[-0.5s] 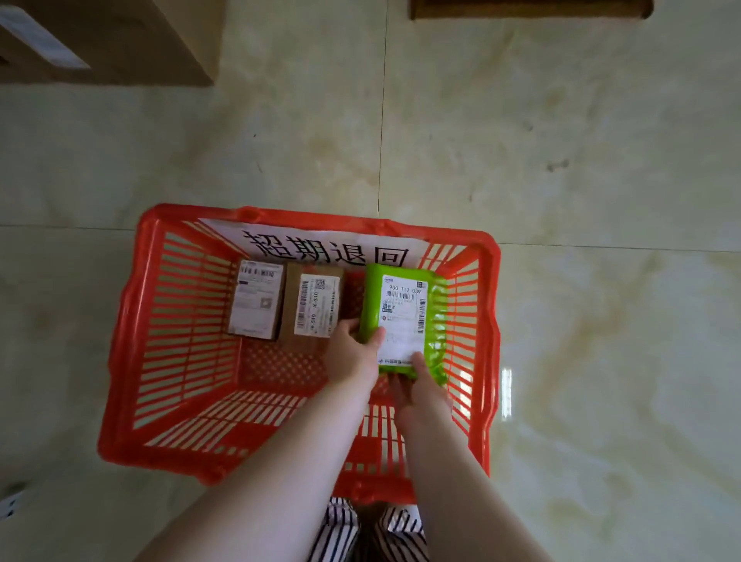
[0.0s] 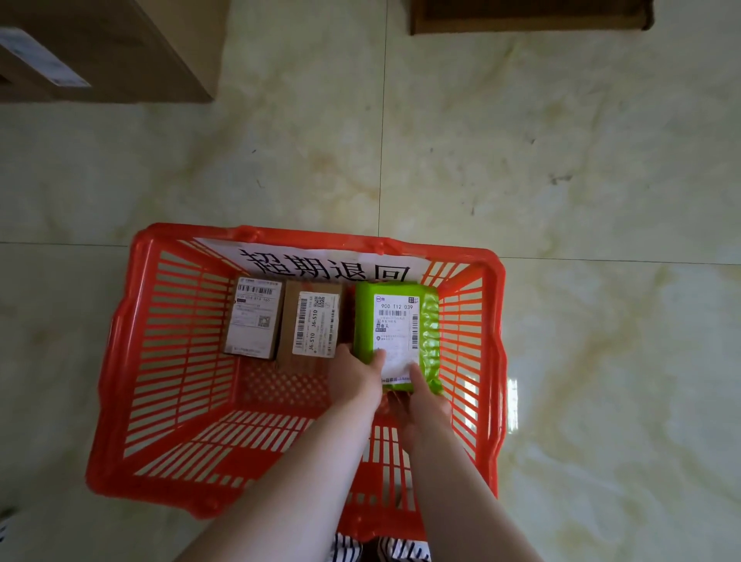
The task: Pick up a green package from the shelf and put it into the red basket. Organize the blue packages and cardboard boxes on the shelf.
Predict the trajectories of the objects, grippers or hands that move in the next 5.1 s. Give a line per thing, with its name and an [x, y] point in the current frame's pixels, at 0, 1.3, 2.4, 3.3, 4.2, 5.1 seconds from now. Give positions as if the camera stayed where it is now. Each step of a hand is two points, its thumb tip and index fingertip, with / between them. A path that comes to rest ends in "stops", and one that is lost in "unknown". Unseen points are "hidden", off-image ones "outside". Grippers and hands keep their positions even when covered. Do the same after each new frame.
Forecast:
lime green package: [396, 335] [351, 424] [351, 424] hidden hidden hidden

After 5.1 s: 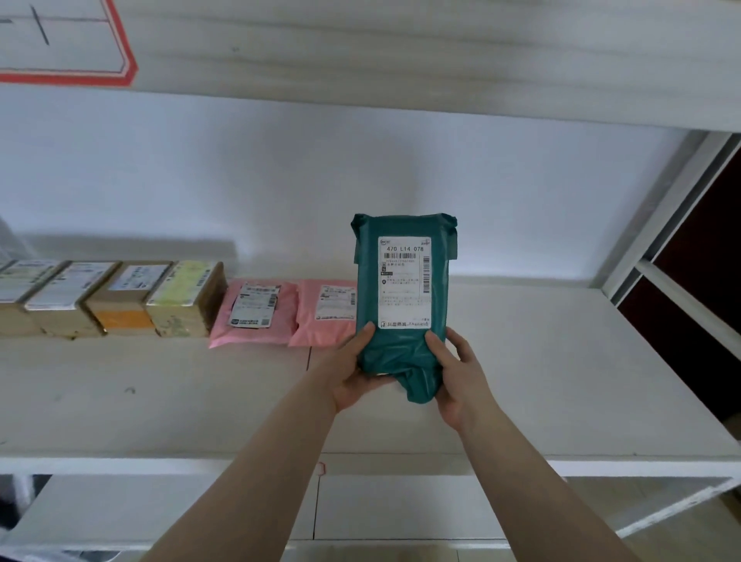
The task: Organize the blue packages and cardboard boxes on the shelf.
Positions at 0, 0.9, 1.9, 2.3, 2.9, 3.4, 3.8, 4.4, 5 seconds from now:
teal plastic mailer package: [404, 300] [421, 293] [410, 321] [406, 325] [405, 328] [406, 327] [399, 325] [407, 317] [407, 317]
left hand: [381, 327]/[387, 327] [396, 323]/[403, 323] [398, 331]/[397, 348] [386, 330]/[379, 366] [360, 312]/[339, 334] [304, 301]/[250, 293] [301, 305]/[252, 294] [155, 284]/[113, 288] [79, 279]/[53, 260]
right hand: [424, 338]/[434, 329] [443, 339]/[453, 329] [434, 331]/[433, 352] [428, 329]/[433, 346] [433, 315]/[456, 330] [409, 318]/[431, 322] [398, 316]/[421, 318] [267, 272]/[282, 283] [165, 285]/[190, 288]

